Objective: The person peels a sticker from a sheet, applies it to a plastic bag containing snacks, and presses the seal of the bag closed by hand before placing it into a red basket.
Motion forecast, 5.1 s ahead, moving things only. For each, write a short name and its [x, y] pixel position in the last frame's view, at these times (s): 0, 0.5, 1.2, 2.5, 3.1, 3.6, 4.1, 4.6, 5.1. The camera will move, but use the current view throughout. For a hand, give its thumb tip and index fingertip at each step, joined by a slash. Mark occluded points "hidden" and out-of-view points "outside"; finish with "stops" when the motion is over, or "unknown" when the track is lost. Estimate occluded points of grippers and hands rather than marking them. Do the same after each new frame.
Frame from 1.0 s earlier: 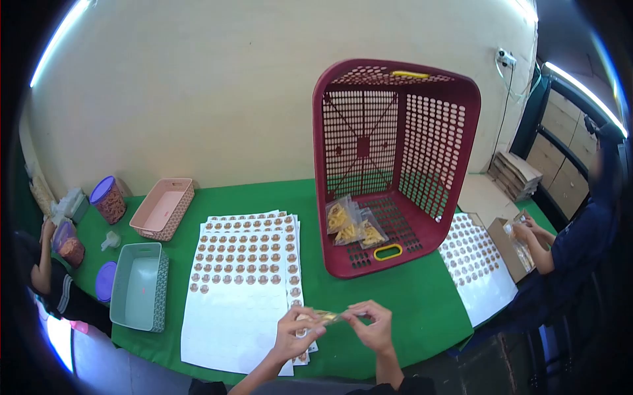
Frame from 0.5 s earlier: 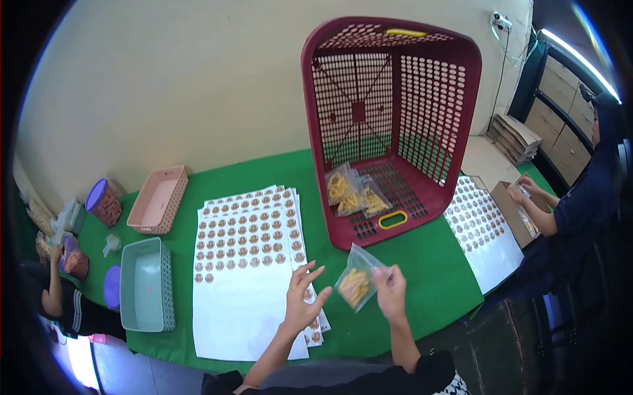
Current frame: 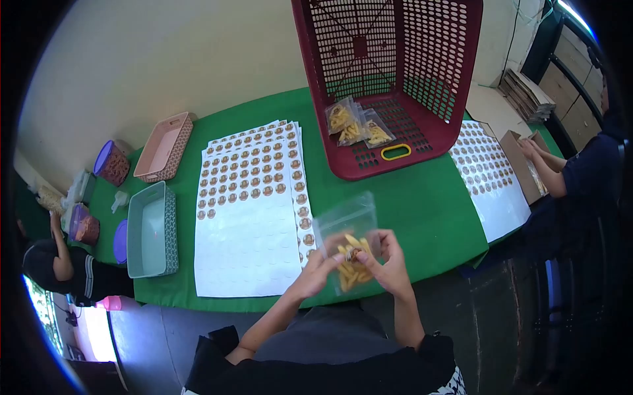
clear zip bag of yellow snacks: [350, 251] [339, 288] [314, 349] [392, 116] [389, 122] stops
clear zip bag of yellow snacks: hidden hidden [157, 224] [157, 224] [157, 224] [157, 224] [157, 224] [131, 231] [114, 229]
left hand: [346, 256]/[346, 234] [340, 290]/[340, 272] [312, 316]/[310, 321] [272, 271]/[255, 268] [281, 281]/[259, 276] [214, 297]/[221, 297] [141, 238]/[155, 237] [135, 232]/[127, 237] [111, 244]/[102, 245]
right hand: [361, 252]/[371, 239] [349, 285]/[349, 286] [323, 328]/[325, 320] [392, 113]/[394, 118] [302, 192]/[301, 179] [209, 236]/[206, 220] stops

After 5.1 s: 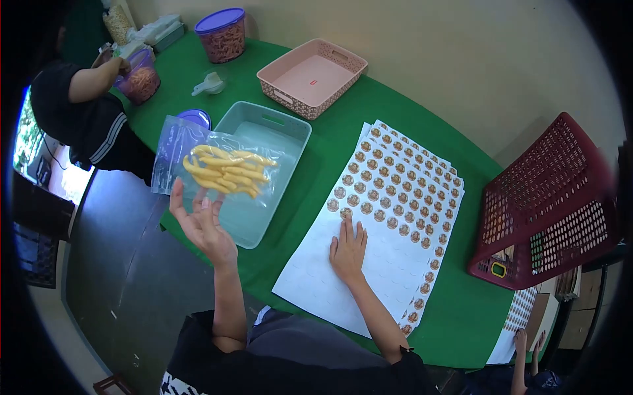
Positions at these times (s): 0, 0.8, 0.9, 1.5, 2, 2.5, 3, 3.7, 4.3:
clear zip bag of yellow snacks: [220, 168] [323, 276] [329, 290] [331, 309] [386, 358] outside outside [457, 394] [464, 358]
round brown logo sticker: [346, 213] [403, 276] [390, 310] [337, 327] [384, 370] outside outside outside [462, 362]
left hand: [205, 200]/[178, 182] [300, 302]/[291, 242] [327, 320]/[292, 254] [318, 338]/[311, 285] [375, 393]/[391, 356] outside outside outside [466, 372]/[456, 360]
right hand: [336, 239]/[346, 223] [417, 297]/[431, 293] [401, 332]/[426, 323] [333, 349]/[327, 349] [379, 385]/[379, 389] outside outside outside [474, 370]/[468, 364]

